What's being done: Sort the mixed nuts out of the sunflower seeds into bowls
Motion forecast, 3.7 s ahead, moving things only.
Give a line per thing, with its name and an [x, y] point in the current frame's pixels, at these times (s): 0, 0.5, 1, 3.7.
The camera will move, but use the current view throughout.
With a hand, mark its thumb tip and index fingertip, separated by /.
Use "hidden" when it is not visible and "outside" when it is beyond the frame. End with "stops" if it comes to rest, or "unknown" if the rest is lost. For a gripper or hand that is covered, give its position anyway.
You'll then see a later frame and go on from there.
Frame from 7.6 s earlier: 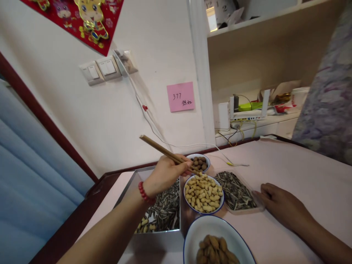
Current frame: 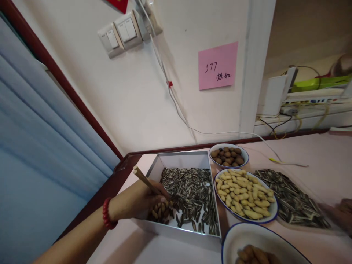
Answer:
pair of wooden chopsticks: [153, 188] [159, 189] [144, 166] [138, 167]
left hand: [166, 198]/[171, 199] [170, 197]/[171, 200] [180, 178]/[183, 180] [174, 179]/[176, 180]

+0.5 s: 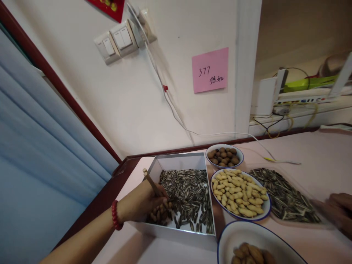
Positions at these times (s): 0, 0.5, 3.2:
pair of wooden chopsticks: [157, 191] [140, 169] [135, 170]
left hand: [167, 199]/[169, 202] [176, 180]/[178, 182] [170, 181]/[172, 181]

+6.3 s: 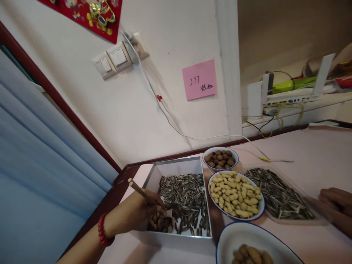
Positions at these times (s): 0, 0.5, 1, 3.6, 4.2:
pair of wooden chopsticks: [149, 199] [153, 199] [126, 174] [128, 171] [186, 158]
peanut in shell: hidden hidden hidden [172, 190] [220, 175]
left hand: [159, 207]/[165, 209] [161, 207]/[166, 210] [164, 182]/[166, 185] [162, 180]/[163, 184] [217, 170]/[218, 170]

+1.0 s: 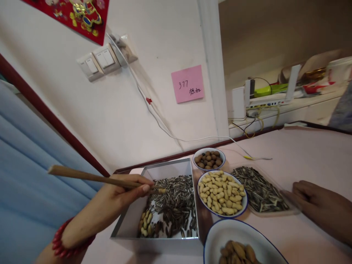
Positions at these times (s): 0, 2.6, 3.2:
pair of wooden chopsticks: [113, 181] [114, 178] [175, 161]
peanut in shell: hidden [161, 194] [206, 176]
left hand: [152, 186]/[155, 189] [151, 185]/[152, 189] [203, 172]/[205, 171]

